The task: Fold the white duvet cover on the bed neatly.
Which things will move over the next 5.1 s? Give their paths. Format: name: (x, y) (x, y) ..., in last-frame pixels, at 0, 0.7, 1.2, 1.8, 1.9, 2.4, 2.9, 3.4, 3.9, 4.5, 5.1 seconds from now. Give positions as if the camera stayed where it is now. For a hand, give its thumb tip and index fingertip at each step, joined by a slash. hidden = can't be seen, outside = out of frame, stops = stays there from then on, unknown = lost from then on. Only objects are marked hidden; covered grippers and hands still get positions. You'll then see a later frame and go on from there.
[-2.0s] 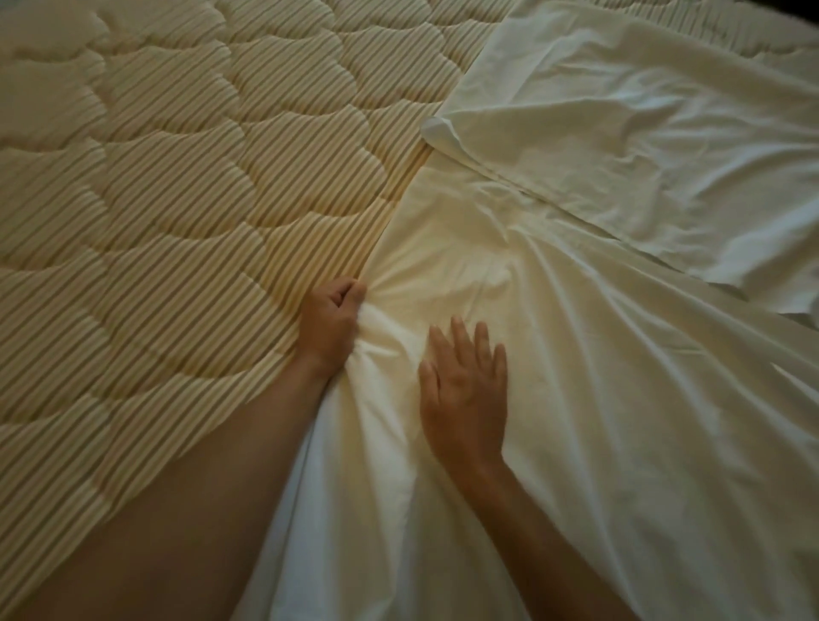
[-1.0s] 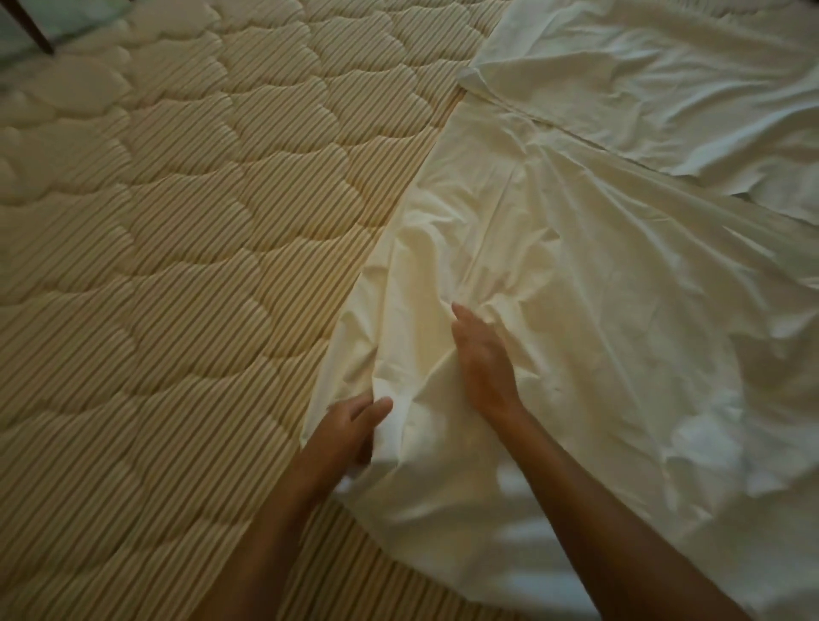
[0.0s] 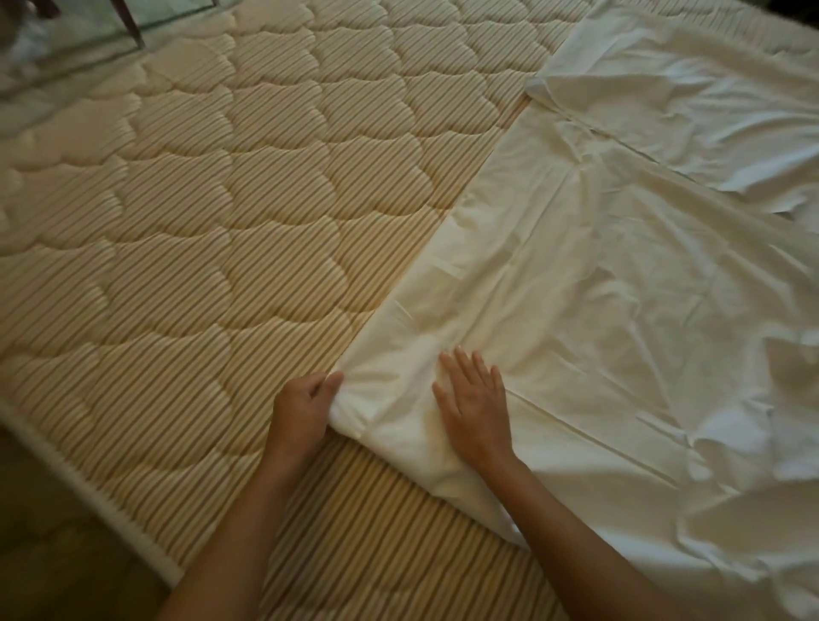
white duvet cover: (653, 288) (700, 288) (812, 361) outside outside outside outside outside outside outside outside
left hand: (334, 374)/(326, 406) (487, 433)/(472, 398) (664, 530)/(625, 496) outside outside outside outside outside outside (715, 612)/(673, 590) (684, 574)/(656, 556)
right hand: (442, 382)/(443, 347) (561, 429)/(577, 397) (774, 578)/(757, 546) outside outside outside outside outside outside outside outside

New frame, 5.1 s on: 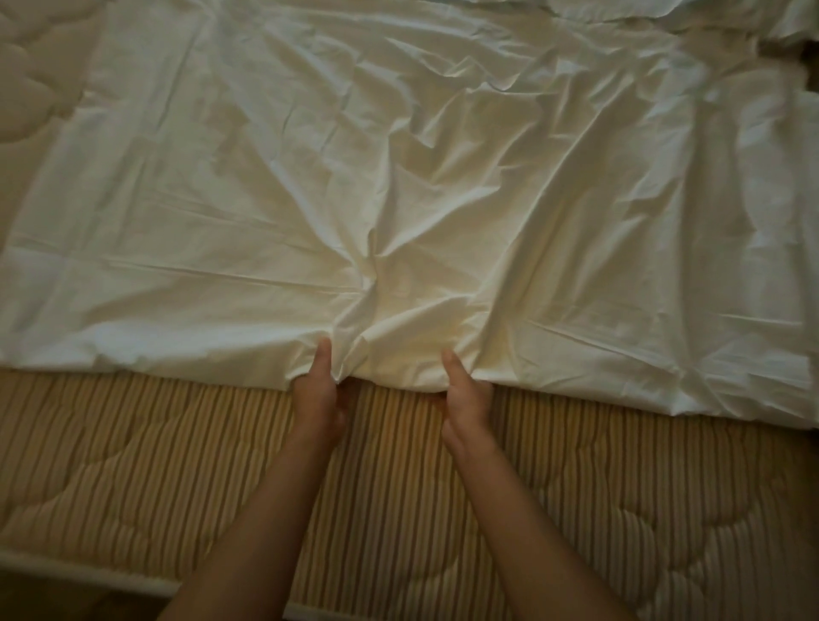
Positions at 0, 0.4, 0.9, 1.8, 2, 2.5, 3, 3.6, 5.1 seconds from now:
white duvet cover: (448, 154) (437, 154) (438, 123) (461, 96) (459, 94) (459, 94) (459, 99) (465, 69) (493, 39)
left hand: (326, 336)/(332, 336) (313, 344)/(328, 342) (349, 270)/(368, 276) (408, 91)/(436, 145) (408, 55)/(436, 88) (426, 23)/(443, 52) outside/(447, 40) (479, 57)/(473, 70) (745, 90)/(745, 92)
right hand: (441, 349)/(455, 349) (448, 365)/(457, 364) (475, 297)/(486, 290) (547, 121)/(535, 125) (547, 62)/(534, 72) (526, 35)/(517, 68) (509, 28)/(519, 49) (531, 56)/(517, 65) (804, 152)/(770, 163)

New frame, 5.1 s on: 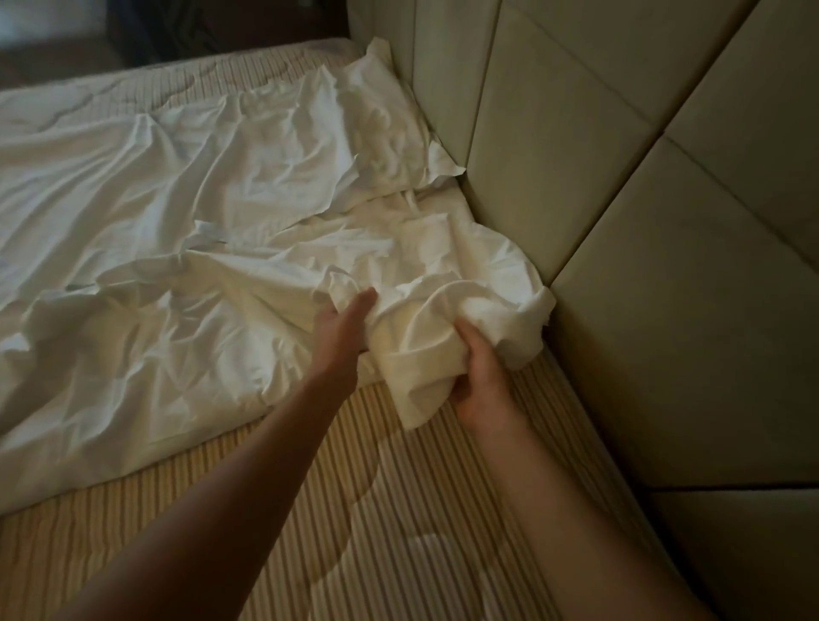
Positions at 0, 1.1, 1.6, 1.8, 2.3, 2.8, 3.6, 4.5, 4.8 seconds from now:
white duvet cover: (218, 256) (251, 254) (238, 249) (236, 250) (209, 253) (209, 253) (196, 257) (207, 255) (207, 268)
left hand: (371, 292)/(372, 293) (419, 251)/(411, 225) (409, 258)/(407, 235) (404, 296)/(398, 272) (377, 359)/(367, 337) (90, 601)/(77, 566) outside outside outside
right hand: (449, 319)/(448, 316) (440, 241)/(451, 222) (445, 256)/(455, 235) (462, 300)/(472, 287) (436, 323)/(448, 307) (142, 513)/(183, 461) outside outside outside

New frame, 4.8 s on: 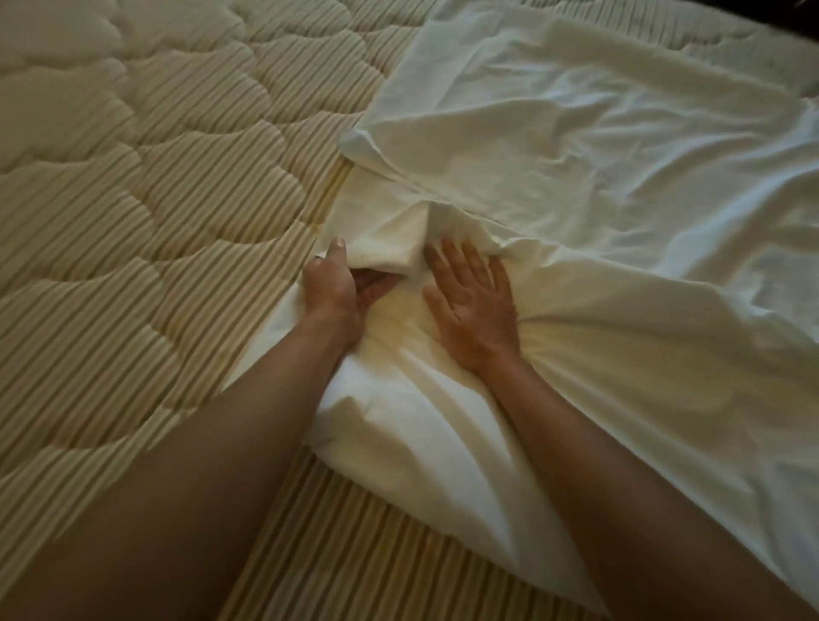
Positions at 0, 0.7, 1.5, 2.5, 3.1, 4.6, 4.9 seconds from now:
white duvet cover: (614, 275) (596, 274) (675, 276) (730, 309) (726, 315) outside outside
left hand: (342, 241)/(363, 249) (385, 303)/(384, 270) (374, 374)/(367, 327) outside outside outside unknown
right hand: (428, 286)/(429, 245) (419, 266)/(420, 228) (498, 453)/(494, 399) outside outside outside outside

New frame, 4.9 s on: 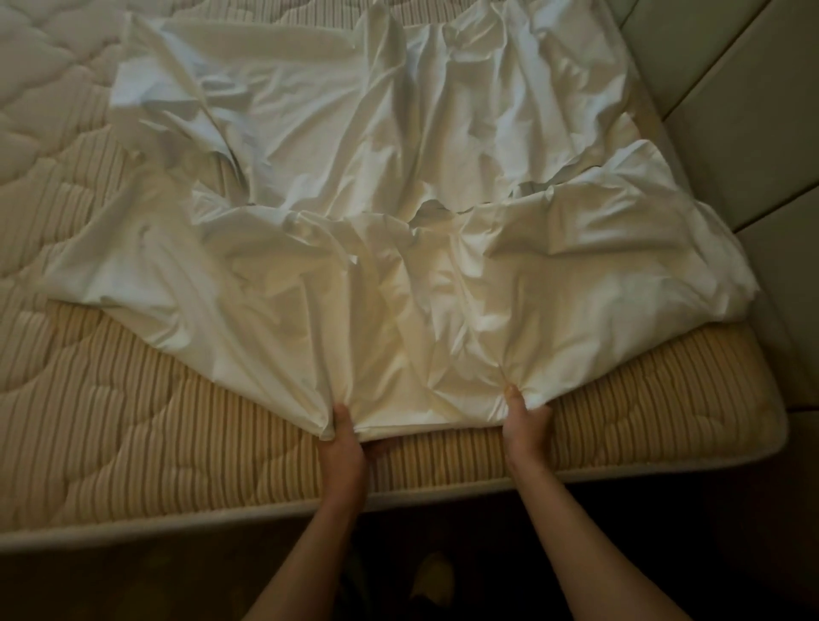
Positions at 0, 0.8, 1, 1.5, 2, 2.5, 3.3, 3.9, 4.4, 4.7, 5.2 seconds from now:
white duvet cover: (397, 218) (391, 240) (391, 240) (374, 213) (341, 169) (322, 204) (278, 231) (313, 242) (377, 258) (377, 258) (425, 216)
left hand: (342, 393)/(339, 399) (376, 197)/(364, 186) (353, 114)/(342, 107) (343, 163)/(336, 155) (188, 194)/(166, 181) (102, 228)/(92, 257) (4, 343)/outside (24, 316)/outside (267, 149)/(253, 142) (366, 91)/(348, 78) (374, 28)/(356, 39)
right hand: (510, 387)/(514, 384) (449, 202)/(464, 190) (427, 111)/(448, 100) (428, 153)/(438, 156) (237, 161)/(252, 154) (201, 241)/(210, 197) (129, 276)/(146, 249) (136, 260)/(142, 239) (326, 129)/(338, 110) (432, 90)/(444, 69) (425, 34)/(437, 15)

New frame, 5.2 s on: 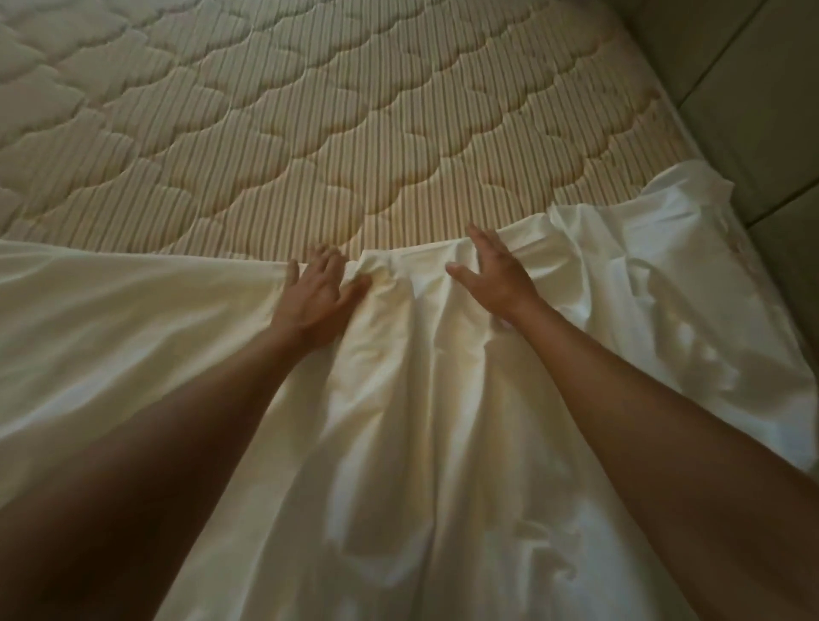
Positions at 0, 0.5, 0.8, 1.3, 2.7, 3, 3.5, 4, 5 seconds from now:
white duvet cover: (435, 487) (418, 475) (406, 509) outside outside outside outside outside outside
left hand: (365, 273)/(341, 258) (364, 281)/(343, 287) (313, 266)/(285, 287) (240, 458)/(205, 484) outside/(694, 612) outside/(704, 582) outside outside outside
right hand: (449, 264)/(469, 228) (430, 261)/(457, 274) (495, 252)/(516, 276) (598, 427)/(603, 455) outside outside outside outside outside

